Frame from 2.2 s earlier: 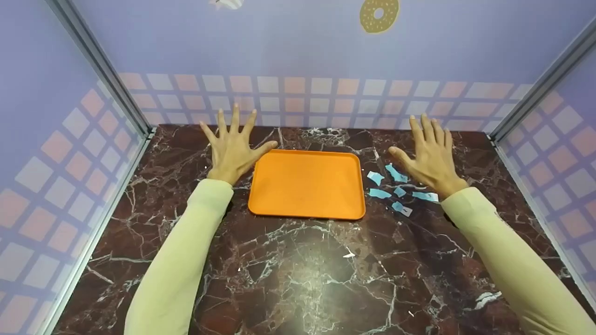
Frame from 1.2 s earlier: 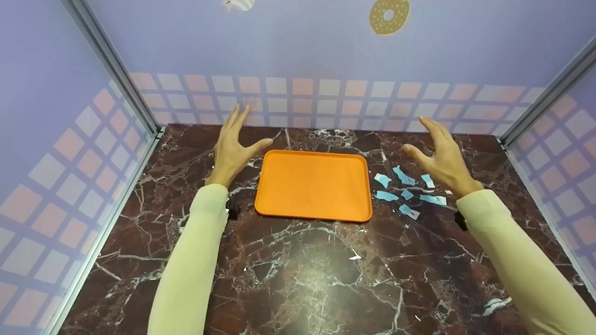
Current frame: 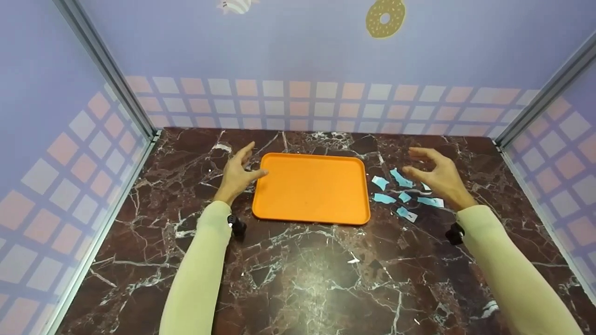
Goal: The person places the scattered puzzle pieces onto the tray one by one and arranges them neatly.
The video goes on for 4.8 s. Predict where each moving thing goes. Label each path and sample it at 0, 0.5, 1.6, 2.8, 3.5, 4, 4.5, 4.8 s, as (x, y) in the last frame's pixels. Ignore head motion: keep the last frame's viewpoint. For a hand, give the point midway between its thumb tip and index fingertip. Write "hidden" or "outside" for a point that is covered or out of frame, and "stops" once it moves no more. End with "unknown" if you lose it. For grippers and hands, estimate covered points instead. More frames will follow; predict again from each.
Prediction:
light blue puzzle piece: (384, 199) (384, 199) (384, 199) (382, 198) (384, 192) (369, 187) (339, 192) (325, 193)
left hand: (258, 153) (258, 160) (260, 168) stops
right hand: (403, 157) (395, 169) (387, 184) (381, 195) (384, 190) (368, 186) (338, 191) (324, 191)

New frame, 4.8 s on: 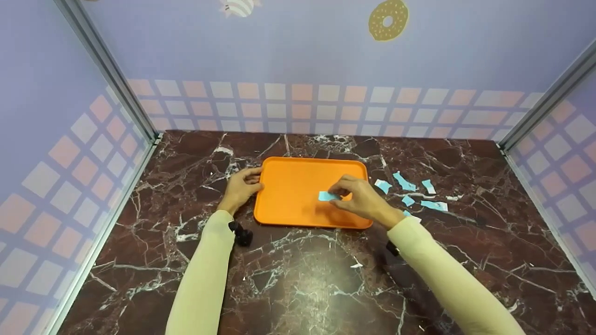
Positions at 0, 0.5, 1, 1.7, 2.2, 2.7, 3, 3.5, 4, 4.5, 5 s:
light blue puzzle piece: (328, 196) (311, 198) (295, 203) (285, 207) (277, 211) stops
right hand: (326, 195) (309, 196) (295, 201) (284, 204) (276, 207) (270, 209) (270, 210) (283, 199) (308, 185) (339, 178) (373, 177)

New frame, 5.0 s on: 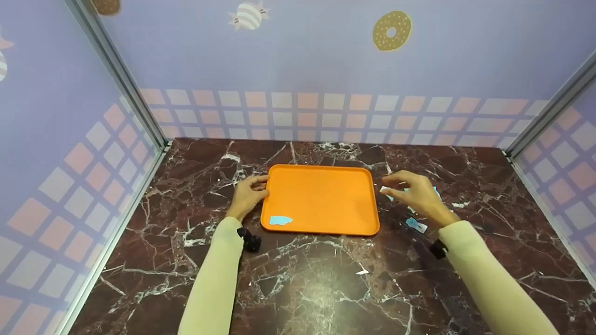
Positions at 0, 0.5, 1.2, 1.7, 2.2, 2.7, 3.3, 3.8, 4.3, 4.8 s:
long blue puzzle piece with white end: (440, 212) (440, 212) (440, 212) (440, 212) (439, 213) (439, 211) (438, 211) (433, 206) (420, 201) (394, 199)
right hand: (379, 183) (404, 186) (431, 192) (438, 202) (441, 207) (442, 210) (442, 210) (435, 205) (421, 201) (396, 199)

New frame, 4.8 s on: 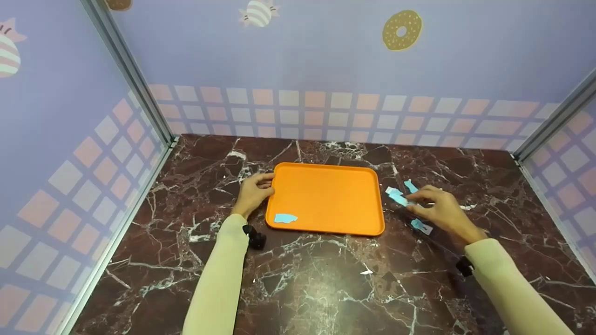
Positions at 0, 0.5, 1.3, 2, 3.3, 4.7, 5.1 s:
long blue puzzle piece with white end: (400, 200) (371, 205) (333, 213) (318, 219) stops
right hand: (402, 199) (372, 204) (336, 211) (320, 216) (316, 216) (365, 194) (376, 191)

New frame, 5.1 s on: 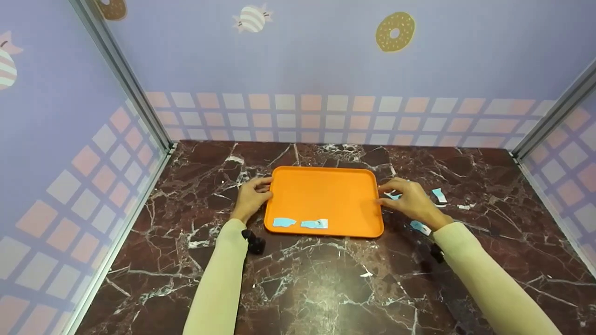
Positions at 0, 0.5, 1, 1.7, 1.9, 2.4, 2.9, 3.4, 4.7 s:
short blue and white puzzle piece: (393, 195) (393, 195) (393, 195) (392, 193) (392, 192) (393, 194) (395, 193) (389, 191) (357, 201)
right hand: (374, 193) (384, 189) (390, 190) (392, 193) (392, 193) (395, 195) (397, 193) (390, 191) (361, 200)

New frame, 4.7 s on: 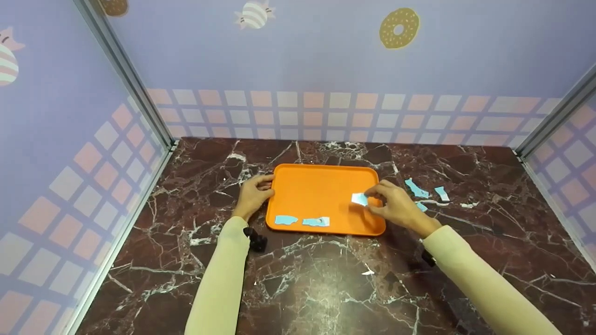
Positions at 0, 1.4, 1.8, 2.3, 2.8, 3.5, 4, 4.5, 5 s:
short blue and white puzzle piece: (359, 199) (343, 220) stops
right hand: (363, 198) (343, 218) (343, 219) (344, 219) (348, 216) (376, 200) (402, 193) (420, 191) (419, 190)

